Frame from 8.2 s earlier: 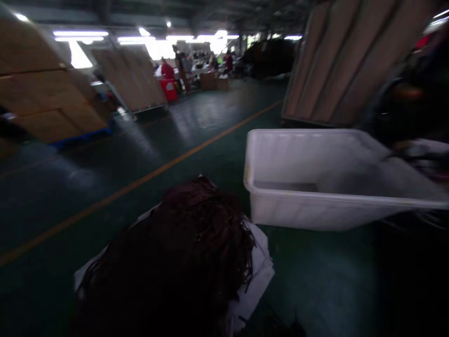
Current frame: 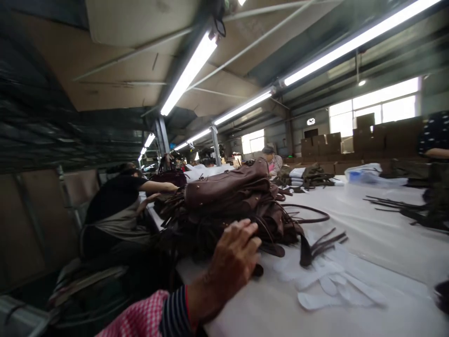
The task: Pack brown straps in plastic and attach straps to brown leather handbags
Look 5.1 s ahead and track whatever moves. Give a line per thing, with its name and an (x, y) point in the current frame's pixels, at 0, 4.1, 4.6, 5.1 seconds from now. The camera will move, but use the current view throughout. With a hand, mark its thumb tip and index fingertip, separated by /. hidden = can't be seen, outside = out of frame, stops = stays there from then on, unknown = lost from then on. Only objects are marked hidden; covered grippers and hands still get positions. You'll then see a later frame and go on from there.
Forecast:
brown leather handbag with gold buckles: hidden outside (306, 285) (316, 307)
left hand: (257, 251)/(262, 240) (319, 265)/(310, 271) unknown

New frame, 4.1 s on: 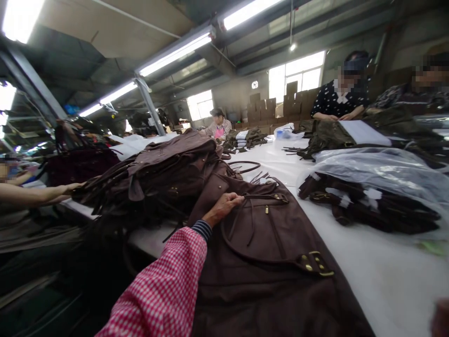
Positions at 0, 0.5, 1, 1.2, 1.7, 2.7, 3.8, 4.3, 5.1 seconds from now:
brown leather handbag with gold buckles: (263, 257) (242, 214) (249, 226) (251, 227) (259, 233) (227, 244) (220, 275) (220, 275) (239, 256)
left hand: (246, 198)/(242, 204) (334, 237)/(306, 254) (277, 165)/(271, 176) (278, 166)/(272, 174) (271, 168)/(266, 169) (253, 195)/(246, 190) unknown

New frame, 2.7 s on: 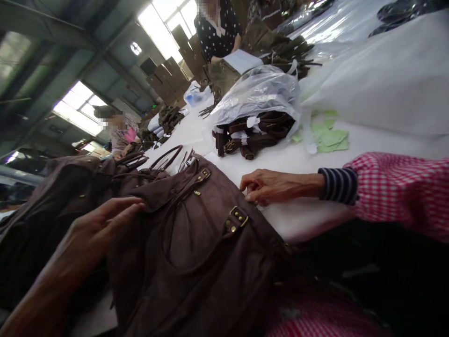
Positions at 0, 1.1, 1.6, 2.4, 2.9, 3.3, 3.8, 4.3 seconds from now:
brown leather handbag with gold buckles: (193, 243) (201, 271) (201, 271) (197, 251) (198, 249) (199, 247) (190, 243) (190, 241)

